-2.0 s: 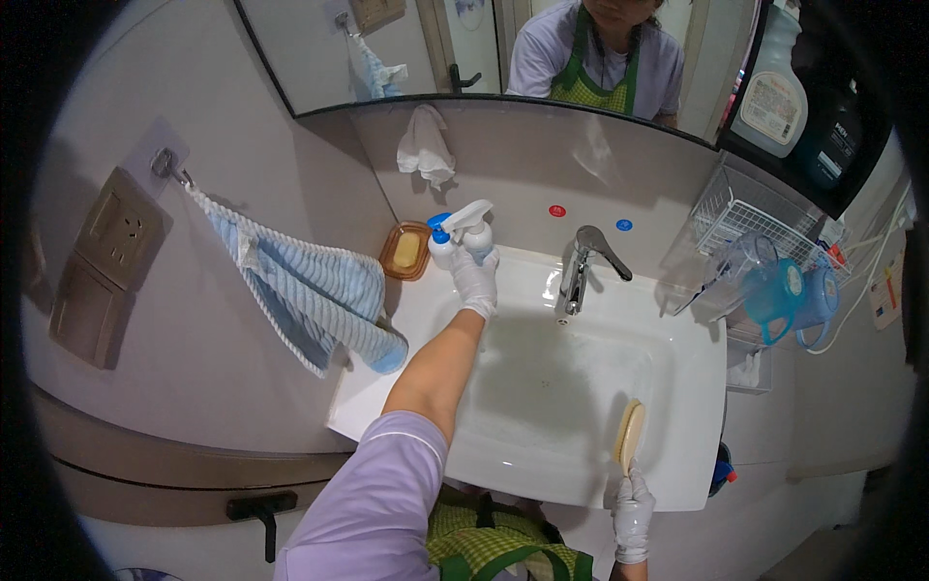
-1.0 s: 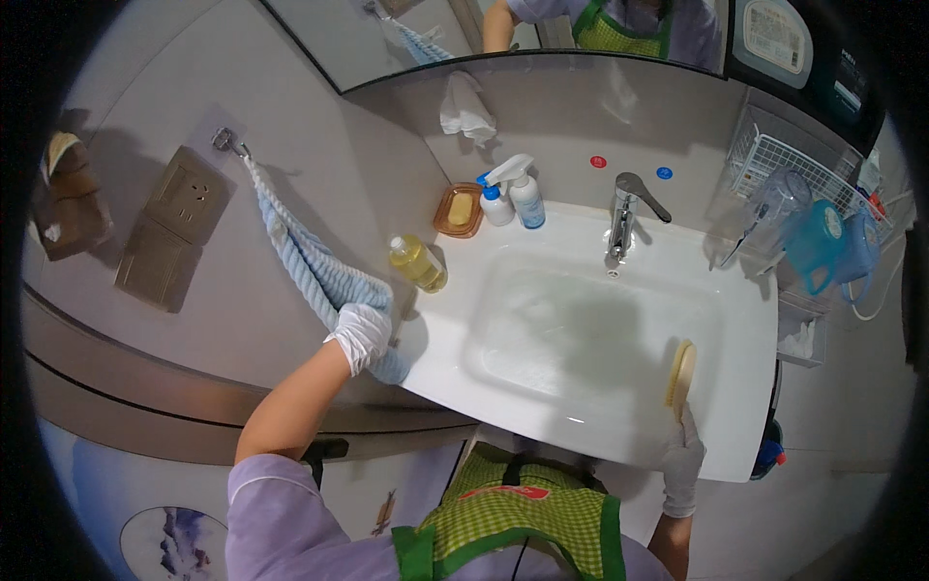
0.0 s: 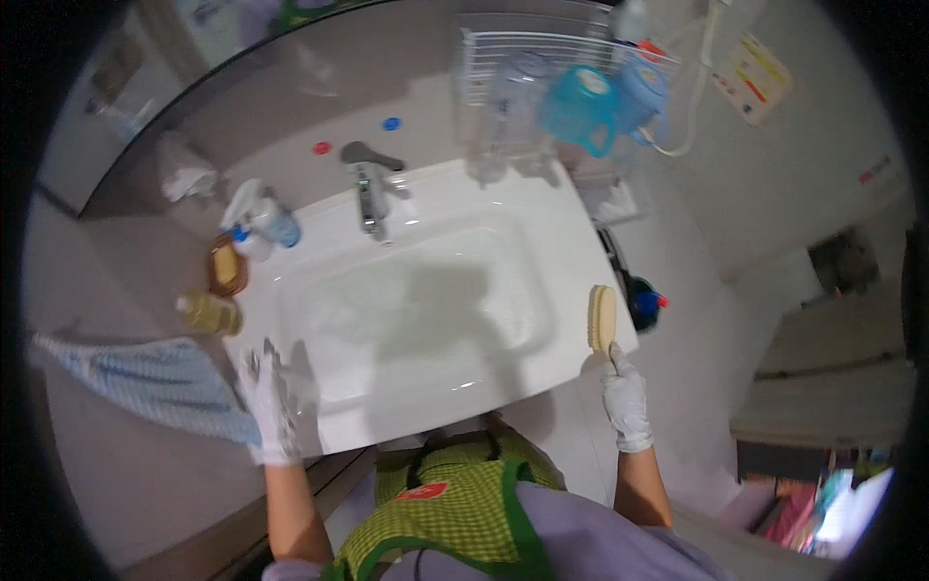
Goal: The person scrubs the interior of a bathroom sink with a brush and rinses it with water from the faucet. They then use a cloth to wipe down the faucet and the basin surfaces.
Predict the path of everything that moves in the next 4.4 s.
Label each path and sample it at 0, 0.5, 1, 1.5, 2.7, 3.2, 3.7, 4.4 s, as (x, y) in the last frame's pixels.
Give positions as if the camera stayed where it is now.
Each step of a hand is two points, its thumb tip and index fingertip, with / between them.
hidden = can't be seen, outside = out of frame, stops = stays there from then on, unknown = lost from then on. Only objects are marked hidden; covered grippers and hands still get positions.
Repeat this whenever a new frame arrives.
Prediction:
wooden scrub brush: (602, 327) (489, 254) (505, 216) (431, 261) (435, 292) (280, 371) (418, 367) (473, 380)
blue striped towel: (157, 383) (157, 383) (157, 383) (157, 383) (164, 369) (172, 360) (170, 383) (170, 383)
left hand: (269, 351)/(262, 340) (340, 377)/(334, 360) (346, 407)/(342, 392) (379, 370)/(369, 350) (260, 379)/(254, 367) (225, 392)/(220, 380) (280, 347)/(283, 336) (356, 318)/(363, 311)
right hand: (609, 367)/(614, 347) (506, 276)/(508, 287) (514, 228)/(518, 231) (461, 277)/(456, 267) (451, 334)/(447, 327) (305, 388)/(300, 378) (436, 395)/(425, 380) (522, 399)/(528, 382)

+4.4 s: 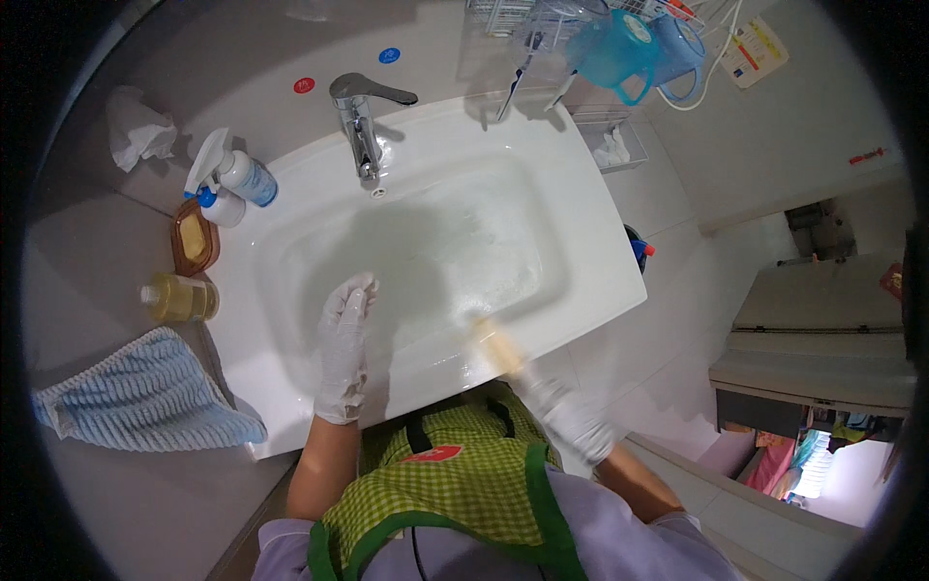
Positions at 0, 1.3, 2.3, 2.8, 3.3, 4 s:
wooden scrub brush: (502, 352) (644, 257) (598, 257) (544, 278) (601, 290) (609, 255)
left hand: (365, 294)/(371, 282) (567, 276)/(557, 234) (329, 409)/(285, 384) (333, 352)/(294, 322) (428, 291)/(424, 288) (425, 261)/(425, 252)
right hand: (562, 371)/(565, 351) (643, 311)/(651, 284) (619, 314)/(616, 284) (584, 310)/(571, 285) (628, 335)/(622, 309) (637, 302)/(631, 278)

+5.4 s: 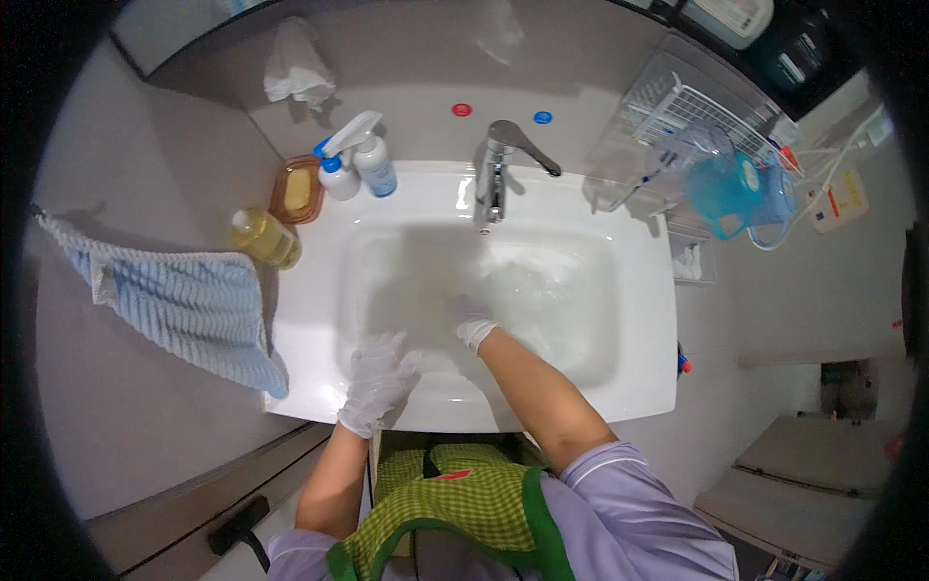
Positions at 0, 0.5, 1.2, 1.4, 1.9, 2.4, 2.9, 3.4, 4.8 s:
wooden scrub brush: hidden (388, 358) (572, 349) (564, 324) (453, 352) (543, 362) (598, 359) (543, 326) (551, 191)
left hand: (415, 372)/(404, 342) (367, 317)/(368, 311) (388, 317)/(387, 304) (390, 318)/(390, 308) (411, 323)/(409, 311) (460, 307)/(460, 298) (467, 297)/(465, 288) (440, 325)/(427, 287) (498, 241)/(504, 232)
right hand: (445, 312)/(449, 311) (407, 369)/(403, 363) (580, 357)/(587, 353) (560, 340)/(563, 338) (481, 369)/(479, 362) (562, 385)/(563, 372) (618, 405)/(617, 383) (536, 336)/(540, 340) (570, 229)/(554, 214)

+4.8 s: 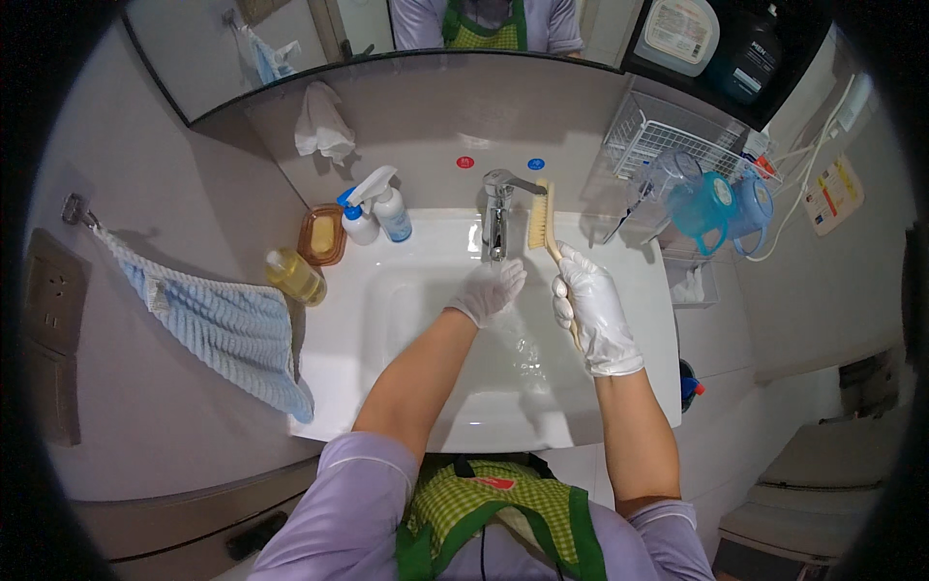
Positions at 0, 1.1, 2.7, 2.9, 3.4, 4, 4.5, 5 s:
wooden scrub brush: (544, 229) (513, 308) (624, 346) (654, 333) (568, 248) (523, 290) (522, 288) (544, 313)
left hand: (506, 280)/(511, 271) (477, 248)/(484, 248) (500, 242)/(507, 223) (497, 239)/(503, 221) (514, 251)/(521, 233) (500, 245)/(511, 236) (505, 247)/(495, 240) (451, 224)/(460, 223)
right hand: (562, 261)/(549, 250) (532, 324)/(520, 320) (623, 385)/(631, 367) (652, 365)/(651, 357) (564, 275)/(569, 275) (529, 293)/(527, 280) (539, 304)/(527, 299) (562, 331)/(548, 321)

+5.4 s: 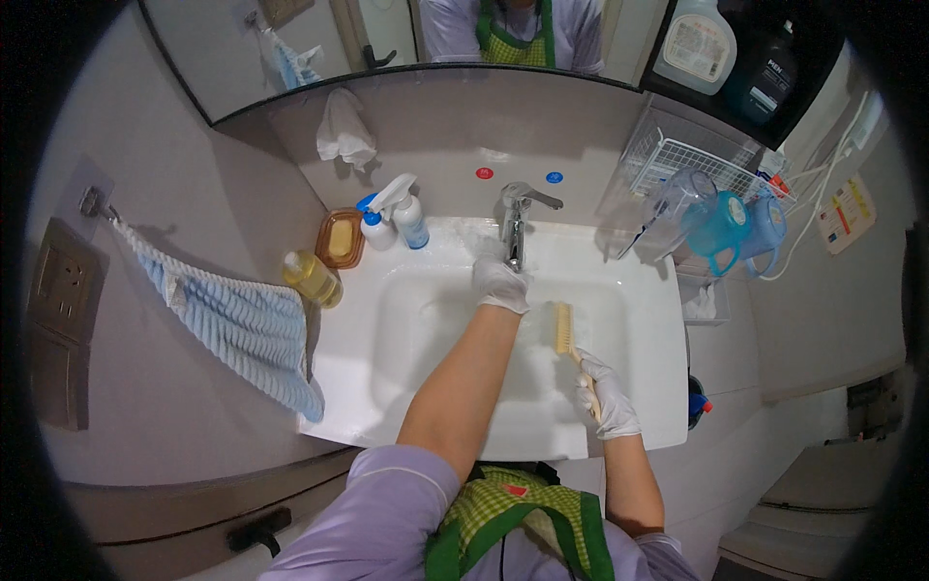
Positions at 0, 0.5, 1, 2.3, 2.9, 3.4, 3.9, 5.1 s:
wooden scrub brush: (568, 340) (623, 383) (582, 354) (462, 333) (448, 347) (438, 354) (436, 351) (424, 349)
left hand: (496, 242)/(497, 238) (501, 274)/(506, 279) (507, 282)/(515, 281) (469, 341)/(463, 321) (452, 358)/(444, 337) (445, 366)/(436, 346) (444, 360)/(439, 349) (431, 363)/(428, 351)
right hand: (585, 361)/(570, 349) (624, 423)/(631, 409) (587, 385)/(583, 386) (594, 398)/(633, 373) (568, 320)/(592, 289) (523, 284)/(525, 274) (505, 294)/(501, 298) (508, 289)/(497, 292)

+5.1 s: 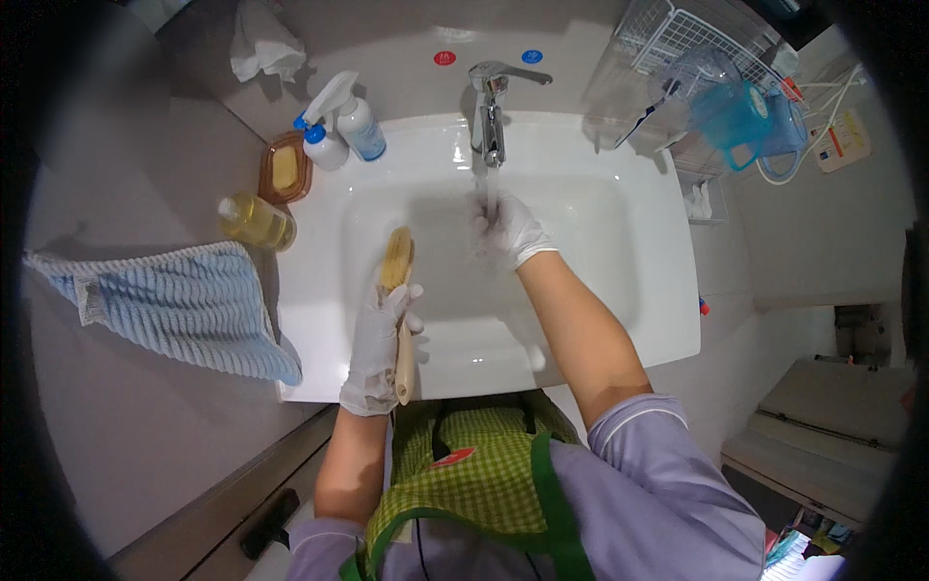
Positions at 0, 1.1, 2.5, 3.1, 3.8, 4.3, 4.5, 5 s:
wooden scrub brush: (398, 276) (339, 274) (252, 289) (344, 277) (468, 236) (462, 241) (459, 242) (454, 244)
blue striped towel: (177, 305) (177, 305) (163, 319) (179, 308) stops
left hand: (408, 292)/(402, 276) (346, 290)/(345, 274) (261, 312)/(247, 281) (353, 300)/(336, 267) (480, 230)/(483, 232) (471, 238)/(475, 239) (467, 241)/(471, 243) (461, 241)/(462, 241)
right hand: (486, 191)/(474, 195) (437, 245)/(433, 258) (301, 317)/(289, 326) (459, 200)/(448, 193) (473, 162)/(459, 170) (448, 152)/(461, 159) (447, 147)/(459, 158) (456, 150)/(461, 159)

